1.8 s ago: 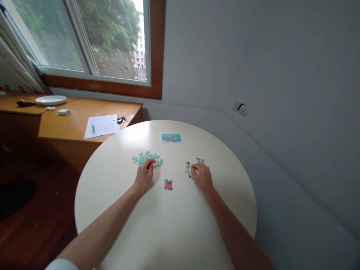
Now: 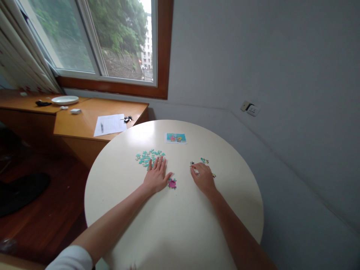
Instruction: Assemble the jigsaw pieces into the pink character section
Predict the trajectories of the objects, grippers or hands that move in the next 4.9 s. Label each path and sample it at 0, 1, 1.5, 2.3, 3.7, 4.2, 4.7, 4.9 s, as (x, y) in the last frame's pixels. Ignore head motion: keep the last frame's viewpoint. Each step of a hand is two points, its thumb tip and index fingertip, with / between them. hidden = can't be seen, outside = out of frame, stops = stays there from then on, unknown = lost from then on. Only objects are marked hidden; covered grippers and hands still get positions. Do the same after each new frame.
left hand: (171, 173)/(167, 160) (181, 195)/(182, 180) (178, 194)/(188, 182) (173, 162)/(183, 161) (171, 175)/(182, 171) (172, 175)/(183, 168) (175, 160)/(184, 149) (176, 161)/(184, 152)
right hand: (191, 169)/(190, 167) (170, 210)/(157, 198) (176, 196)/(161, 187) (172, 162)/(161, 158) (172, 169)/(157, 166) (170, 172)/(159, 172) (161, 172)/(152, 158) (165, 172)/(152, 159)

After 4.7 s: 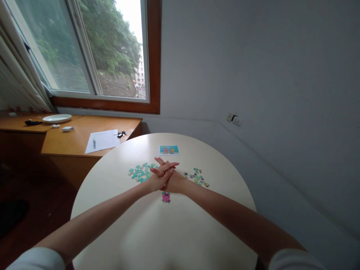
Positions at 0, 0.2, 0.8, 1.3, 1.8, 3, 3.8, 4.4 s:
left hand: (169, 173)/(177, 162) (170, 173)/(178, 164) (164, 163)/(183, 171) (167, 174)/(180, 179) (162, 175)/(159, 175) (160, 176)/(156, 177) stops
right hand: (156, 186)/(146, 172) (160, 186)/(147, 174) (166, 164)/(160, 170) (166, 173)/(166, 184) (196, 165)/(196, 166) (206, 168)/(210, 172) (204, 166)/(208, 171) (202, 168)/(208, 175)

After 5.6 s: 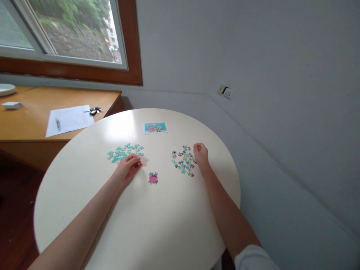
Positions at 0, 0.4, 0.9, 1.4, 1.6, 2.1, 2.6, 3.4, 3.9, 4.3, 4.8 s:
left hand: (142, 158)/(138, 159) (142, 159)/(138, 159) (142, 158)/(138, 159) (142, 158)/(138, 159) (142, 158)/(138, 159) (142, 158)/(138, 159) (142, 158)/(138, 159) (142, 158)/(138, 159) (143, 158)/(139, 159) (143, 159)/(139, 160) (150, 166)/(146, 168)
right hand: (194, 144)/(195, 147) (195, 144)/(196, 147) (189, 146)/(193, 149) (189, 146)/(194, 150) (189, 146)/(194, 150) (187, 146)/(195, 153) (202, 140)/(199, 149) (195, 145)/(192, 146) (192, 152)/(188, 148) stops

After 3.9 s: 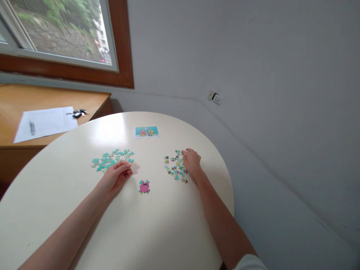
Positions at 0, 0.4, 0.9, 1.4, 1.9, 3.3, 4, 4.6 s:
left hand: (132, 165)/(128, 166) (133, 166)/(129, 167) (141, 173)/(136, 176) (148, 184)/(144, 176) (146, 184)/(144, 179) (142, 185)/(139, 182) (139, 185)/(141, 184) (140, 183)/(141, 185)
right hand: (185, 156)/(181, 152) (184, 156)/(183, 153) (184, 156)/(185, 153) (185, 153)/(184, 151) (191, 155)/(188, 153) (185, 161)/(184, 160) (184, 161)/(184, 160) (184, 162)/(181, 158)

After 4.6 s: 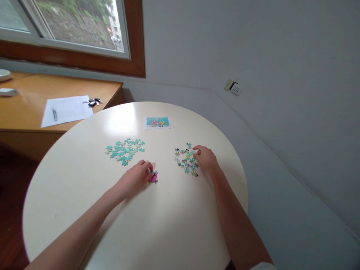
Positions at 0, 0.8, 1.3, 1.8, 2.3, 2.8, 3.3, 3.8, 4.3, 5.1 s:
teal jigsaw piece with pink and dark markings: (195, 151) (193, 151) (195, 146) (195, 146) (196, 146) (195, 143) (193, 144) (174, 151) (160, 161) (157, 163)
left hand: (151, 172)/(152, 174) (154, 177)/(151, 175) (154, 174)/(151, 176) (154, 174)/(151, 176) (154, 173)/(151, 176) (148, 165)/(146, 169) (147, 167)/(145, 168) (147, 167)/(144, 171) (147, 162)/(144, 165) (156, 167)/(157, 162)
right hand: (195, 155)/(192, 151) (194, 152)/(191, 151) (195, 146)/(194, 147) (194, 143)/(197, 145) (195, 143)/(196, 145) (194, 143)/(196, 142) (193, 144)/(192, 141) (174, 153)/(172, 150) (161, 163)/(159, 162) (157, 163)/(158, 159)

